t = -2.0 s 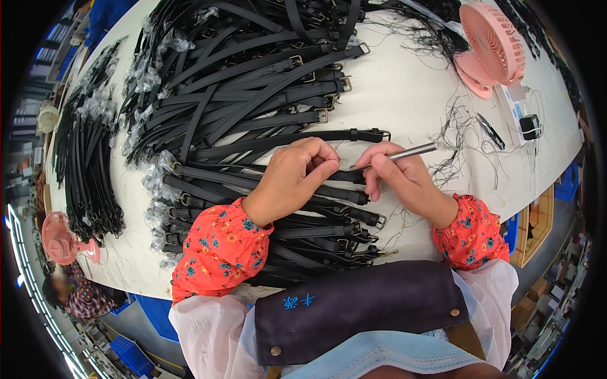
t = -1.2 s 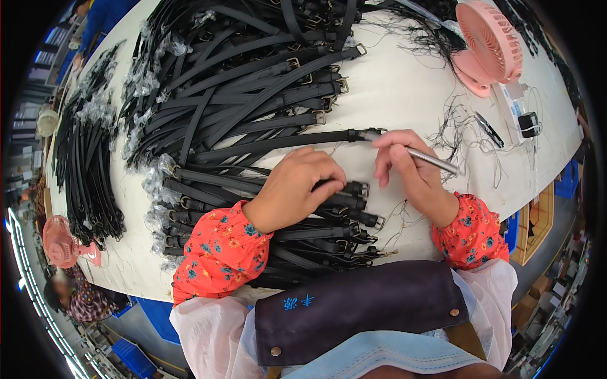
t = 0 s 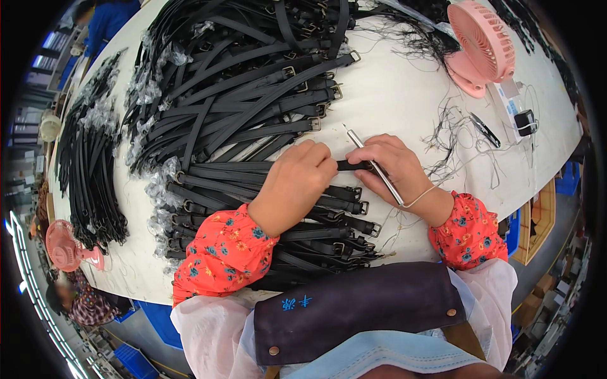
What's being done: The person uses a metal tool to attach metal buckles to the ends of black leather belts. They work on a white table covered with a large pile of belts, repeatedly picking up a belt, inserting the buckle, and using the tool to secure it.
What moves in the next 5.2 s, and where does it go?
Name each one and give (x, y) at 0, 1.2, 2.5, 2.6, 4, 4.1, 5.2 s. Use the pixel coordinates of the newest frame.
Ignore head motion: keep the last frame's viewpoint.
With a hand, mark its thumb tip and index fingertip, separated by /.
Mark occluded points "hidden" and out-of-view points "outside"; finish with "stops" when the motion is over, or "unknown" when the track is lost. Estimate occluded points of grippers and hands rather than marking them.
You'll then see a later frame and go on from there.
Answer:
silver pen-shaped metal tool: (375, 166) (397, 151) (407, 148) (419, 139) (444, 98) (444, 99) (424, 119)
left hand: (328, 176)/(329, 169) (334, 162)/(333, 159) (331, 158)/(331, 152) (327, 158)/(330, 148) (376, 376)/(382, 370) (377, 375)/(383, 370) (411, 369)/(422, 351)
right hand: (361, 173)/(356, 159) (377, 151)/(362, 160) (387, 145)/(370, 149) (401, 133)/(385, 130) (433, 81)/(426, 74) (433, 81)/(427, 75) (410, 105)/(412, 94)

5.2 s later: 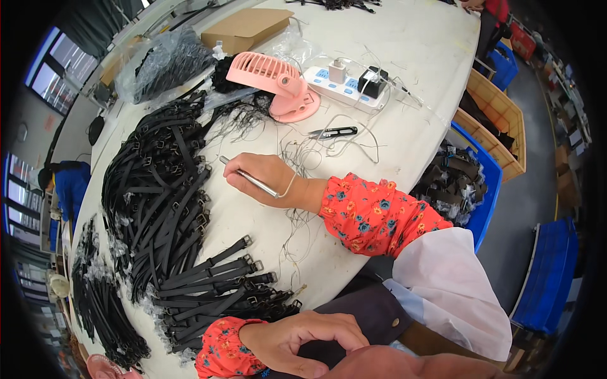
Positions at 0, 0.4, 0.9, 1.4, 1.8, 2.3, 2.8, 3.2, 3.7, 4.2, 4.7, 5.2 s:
silver pen-shaped metal tool: (251, 179) (253, 180) (253, 182) (257, 187) (259, 190) (257, 193) (261, 208) (259, 211) (259, 212) (259, 211) (254, 208) (259, 209)
left hand: (322, 374)/(354, 354) outside/(350, 360) (327, 368)/(343, 362) (295, 318)/(308, 313) outside/(284, 373) (232, 256)/(228, 239) (239, 247)/(238, 243) (237, 244)/(237, 244) (237, 243)/(237, 243) (229, 240)/(228, 237) (241, 254)/(236, 251) (244, 253)/(242, 245)
right hand: (232, 180)/(230, 173) (233, 182)/(232, 176) (235, 189)/(233, 183) (239, 192)/(236, 187) (241, 196)/(235, 191) (241, 197)/(235, 194) (246, 221)/(248, 233) (245, 224)/(248, 235) (246, 224)/(248, 235) (246, 224)/(247, 234) (243, 216)/(239, 222) (246, 220)/(250, 233)

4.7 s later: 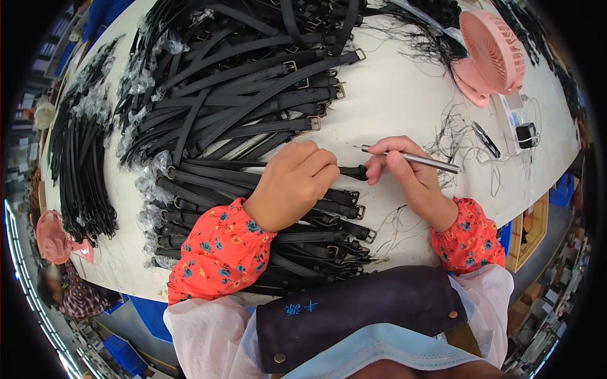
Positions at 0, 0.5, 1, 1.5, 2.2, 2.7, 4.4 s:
silver pen-shaped metal tool: (411, 157) (407, 159) (401, 163) (403, 163) (398, 164) hidden (397, 163)
right hand: (391, 155)/(370, 151) (384, 159)/(367, 169) (378, 164)/(363, 178) (380, 163)/(365, 177) (373, 167)/(360, 179) unknown

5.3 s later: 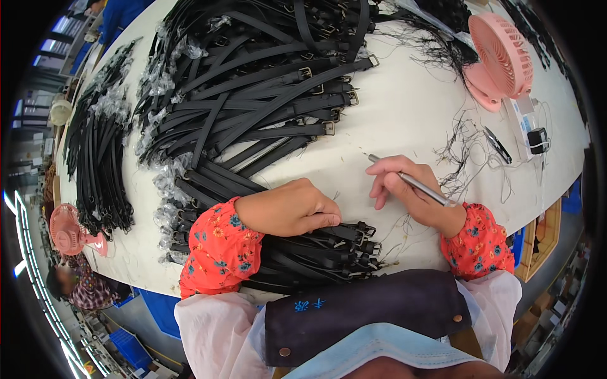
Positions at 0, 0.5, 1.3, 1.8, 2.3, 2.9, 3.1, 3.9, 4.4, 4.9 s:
silver pen-shaped metal tool: (410, 180) (407, 182) (394, 181) (422, 167) (416, 166) (419, 169) (416, 173) stops
black leather belt with buckle: (266, 161) (302, 153) (348, 181) (361, 180) (363, 179) (357, 183) stops
black leather belt with buckle: hidden hidden (274, 165) (292, 163) stops
left hand: (334, 223)/(330, 224) (289, 168)/(289, 152) (334, 189)/(349, 162) (349, 191)/(354, 179) (349, 184)/(350, 180) (348, 191)/(351, 179) (344, 192)/(346, 186) (348, 183)/(350, 178) (348, 178)/(349, 165) (346, 177)/(349, 173)
right hand: (388, 179)/(370, 172) (385, 181)/(370, 172) (375, 184)/(370, 170) (400, 162)/(386, 147) (392, 166)/(378, 177) (392, 170)/(377, 179) (389, 174)/(376, 181) (385, 175)/(372, 182) stops

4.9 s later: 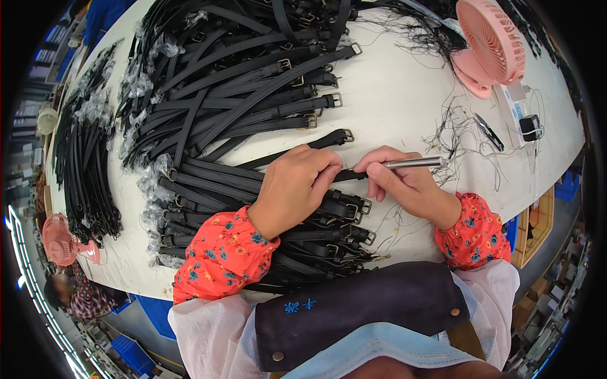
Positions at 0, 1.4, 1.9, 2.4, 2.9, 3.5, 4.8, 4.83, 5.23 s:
left hand: (332, 170)/(334, 165) (325, 191)/(322, 183) (337, 175)/(338, 170) (336, 174)/(335, 172) (334, 172)/(335, 166) (335, 175)/(337, 171) (335, 176)/(335, 172) (335, 176)/(335, 172) (331, 171)/(333, 167)
right hand: (371, 166)/(357, 172) (383, 157)/(364, 156) (380, 159)/(364, 171) (372, 164)/(358, 173) (373, 163)/(358, 172) (372, 169)/(358, 179) unknown

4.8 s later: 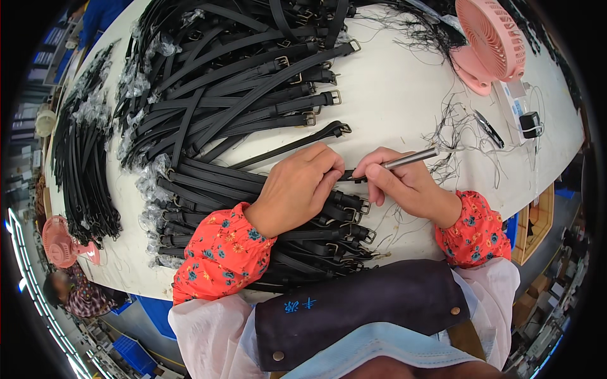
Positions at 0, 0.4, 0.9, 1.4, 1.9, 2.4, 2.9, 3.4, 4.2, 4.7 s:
silver pen-shaped metal tool: hidden (401, 162) (412, 151) (407, 158) (407, 154) (399, 159) (404, 156) (398, 156) (408, 152) (408, 152)
black leather belt with buckle: (345, 175) (338, 176) (320, 204) hidden hidden hidden hidden hidden hidden hidden
black leather belt with buckle: (270, 153) (270, 153) (252, 165) (336, 170) (344, 165) (345, 165) (341, 167) stops
left hand: (334, 174)/(334, 170) (330, 169)/(332, 165) (325, 177)/(327, 156) (332, 179)/(333, 168) (331, 172)/(330, 168) (332, 171)/(330, 167) (330, 161)/(328, 157) (329, 161)/(328, 156) (330, 174)/(328, 165) (335, 181)/(334, 167)

